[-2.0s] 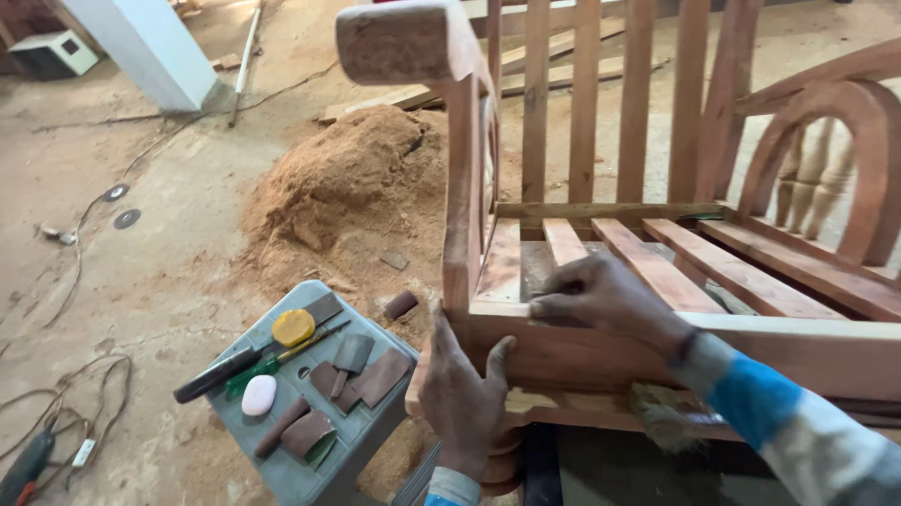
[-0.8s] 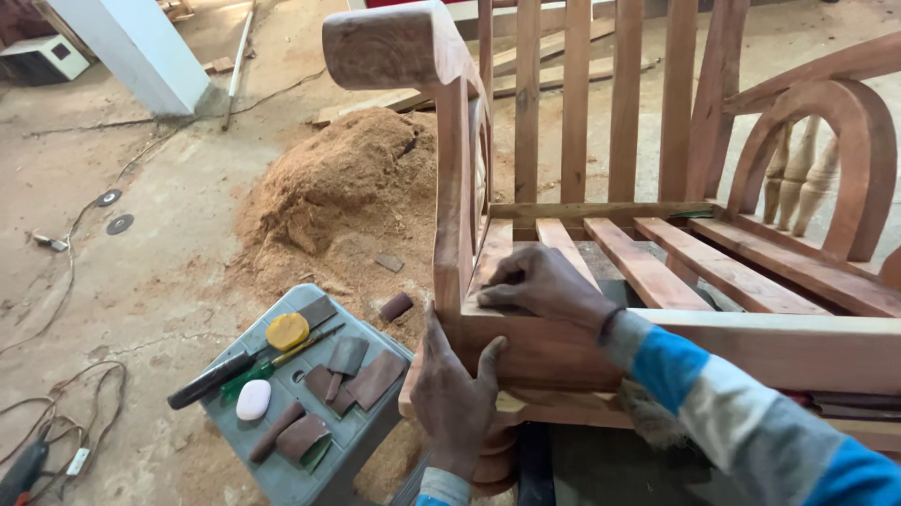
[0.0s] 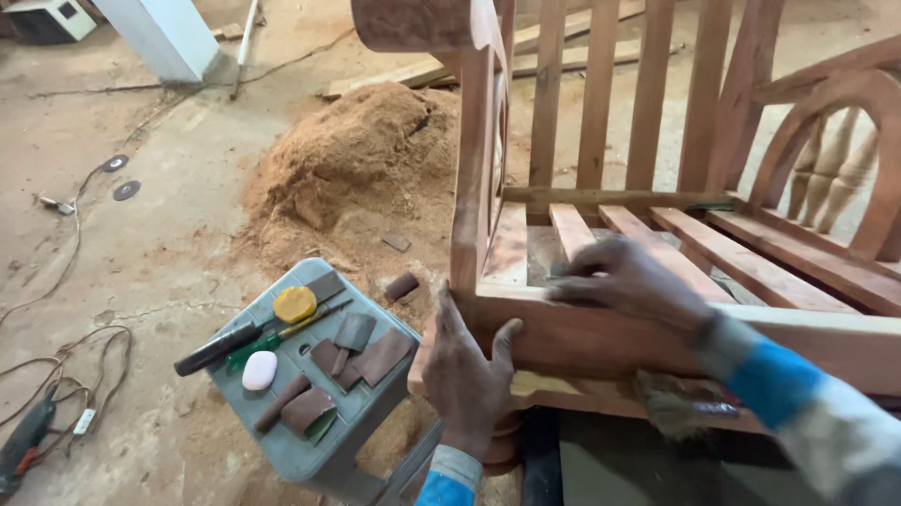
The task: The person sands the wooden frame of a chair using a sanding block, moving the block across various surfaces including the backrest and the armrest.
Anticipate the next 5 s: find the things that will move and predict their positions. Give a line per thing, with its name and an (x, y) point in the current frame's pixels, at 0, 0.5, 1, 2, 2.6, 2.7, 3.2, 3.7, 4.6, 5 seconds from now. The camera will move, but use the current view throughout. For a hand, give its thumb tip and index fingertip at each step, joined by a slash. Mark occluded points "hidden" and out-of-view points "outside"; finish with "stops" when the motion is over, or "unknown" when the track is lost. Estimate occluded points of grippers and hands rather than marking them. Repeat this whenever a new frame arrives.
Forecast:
folded brown sandpaper block: (566, 281) (565, 289) (565, 290) (536, 288) (497, 287) (529, 292) (544, 293) (555, 291) (552, 286) (532, 285)
right hand: (552, 298)/(556, 292) (551, 315)/(555, 305) (543, 310)/(563, 307) (518, 315)/(536, 306) (484, 298)/(499, 290) (512, 308)/(525, 300) (529, 310)/(545, 311) (539, 309)/(551, 309) (536, 305)/(547, 301) (518, 303)/(536, 302)

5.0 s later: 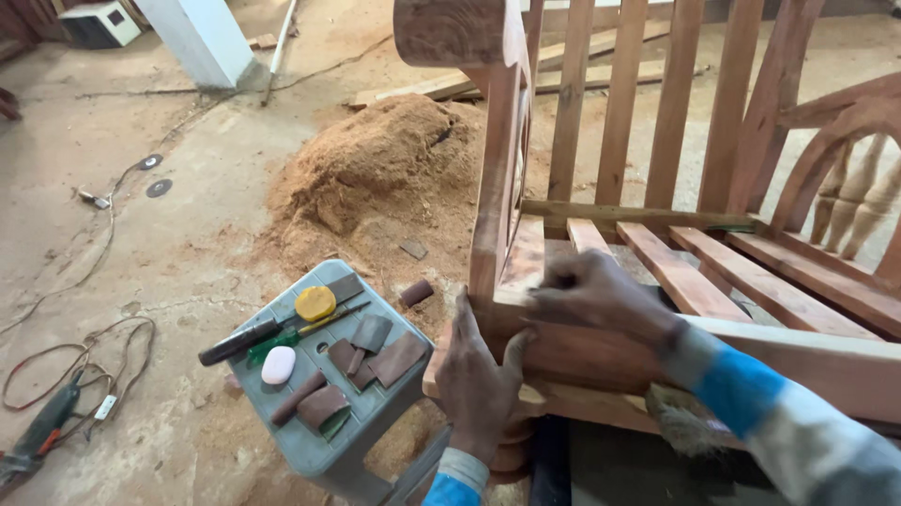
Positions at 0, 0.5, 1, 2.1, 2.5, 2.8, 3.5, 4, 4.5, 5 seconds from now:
folded brown sandpaper block: (545, 290) (560, 290) (566, 299) (538, 282) (551, 282) (567, 288) (510, 286) (514, 284) (524, 287) (542, 286)
right hand: (531, 306)/(548, 306) (538, 308)/(559, 312) (549, 316)/(564, 312) (528, 294)/(537, 292) (542, 297)/(549, 297) (550, 302)/(557, 301) (507, 296)/(520, 292) (506, 295)/(520, 296) (516, 296)/(527, 298) (534, 298)/(548, 298)

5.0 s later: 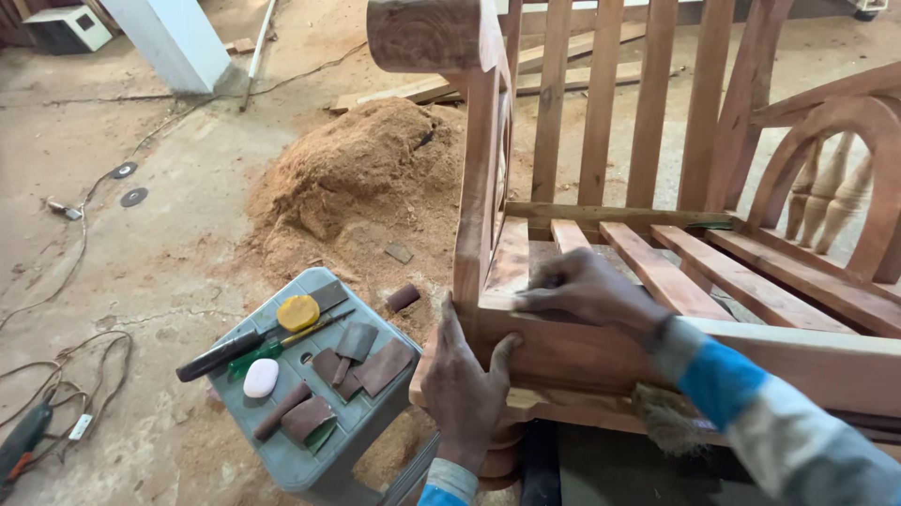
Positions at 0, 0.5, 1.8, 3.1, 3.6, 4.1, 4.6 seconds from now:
folded brown sandpaper block: (531, 292) (547, 297) (653, 268) (555, 258) (468, 295) (501, 293) (520, 239)
left hand: (519, 336)/(439, 297) (518, 335)/(440, 295) (503, 256)/(462, 236) (459, 303)/(452, 296) (442, 314)/(432, 296) (516, 304)/(498, 269) (504, 266)/(515, 232)
right hand: (522, 305)/(537, 304) (538, 320)/(547, 316) (657, 232)/(644, 246) (554, 269)/(558, 240) (461, 336)/(475, 273) (564, 326)/(518, 271) (668, 276)/(645, 239)

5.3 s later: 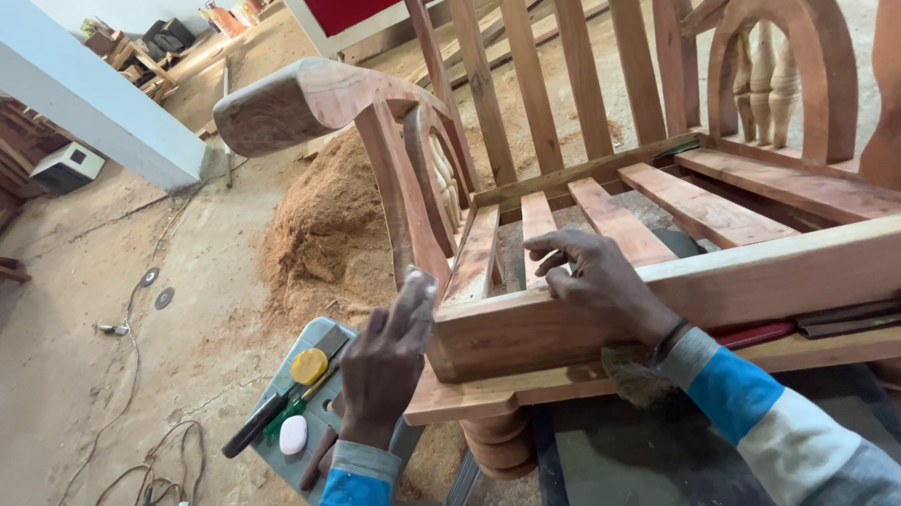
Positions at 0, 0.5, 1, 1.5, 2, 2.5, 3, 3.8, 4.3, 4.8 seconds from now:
folded brown sandpaper block: (421, 282) (433, 265) (431, 297) (432, 279) (425, 308) (428, 301) (414, 264) (392, 217) (388, 189) (374, 165)
left hand: (411, 323)/(426, 291) (410, 319)/(435, 267) (396, 343)/(435, 284) (399, 336)/(437, 280) (401, 358)/(425, 312) (401, 350)/(430, 297) (426, 326)/(412, 272) (410, 248)/(391, 210) (405, 221)/(388, 182) (395, 189)/(376, 153)
right hand: (553, 269)/(527, 245) (536, 283)/(521, 261) (535, 283)/(522, 261) (533, 283)/(524, 262) (531, 285)/(522, 260) (528, 285)/(523, 261) (531, 285)/(526, 260) (531, 284)/(518, 259) (529, 285)/(519, 268) (527, 286)/(520, 275)

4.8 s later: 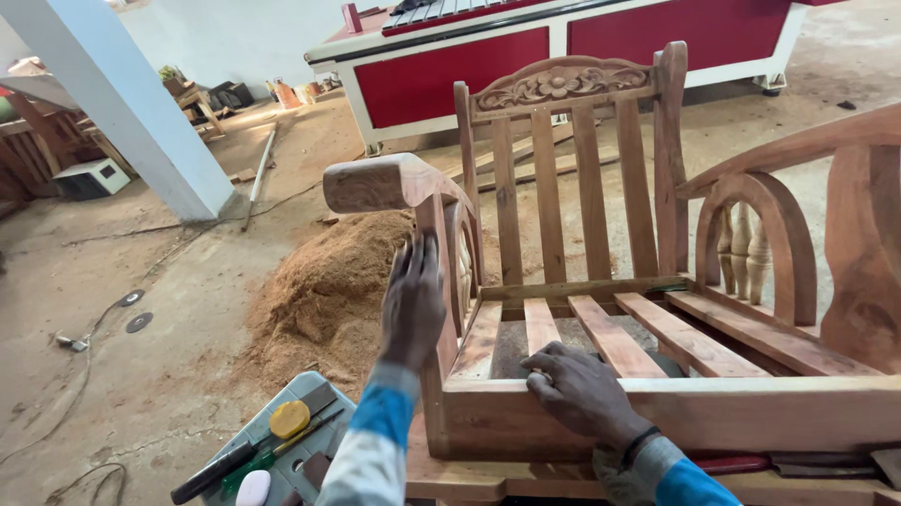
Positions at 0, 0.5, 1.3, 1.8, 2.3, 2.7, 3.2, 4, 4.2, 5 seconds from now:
folded brown sandpaper block: (422, 245) (406, 250) (431, 273) (426, 313) (423, 331) (417, 254) (432, 205) (425, 326) (425, 269) (431, 338)
left hand: (436, 268)/(426, 235) (426, 255)/(415, 241) (435, 298)/(431, 268) (433, 337)/(426, 306) (422, 361)/(422, 320) (423, 280)/(419, 243) (433, 231)/(428, 196) (426, 347)/(424, 317) (423, 293)/(424, 265) (433, 370)/(428, 336)

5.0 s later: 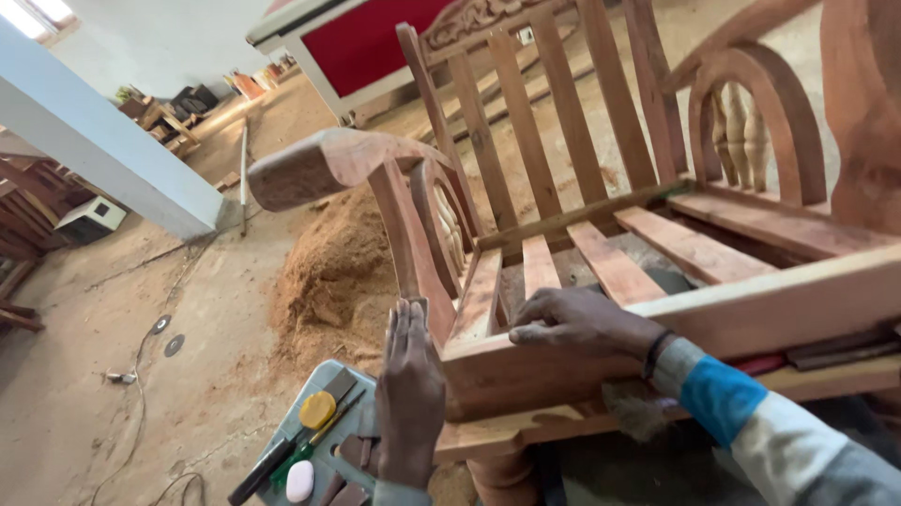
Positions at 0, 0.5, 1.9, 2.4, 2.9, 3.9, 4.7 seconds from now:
folded brown sandpaper block: (414, 306) (412, 309) (399, 235) (395, 211) (391, 203) (396, 244) (397, 223)
left hand: (423, 338)/(412, 305) (418, 333)/(410, 302) (406, 260)/(402, 225) (403, 241)/(401, 205) (399, 227)/(392, 197) (408, 269)/(397, 238) (402, 259)/(400, 212)

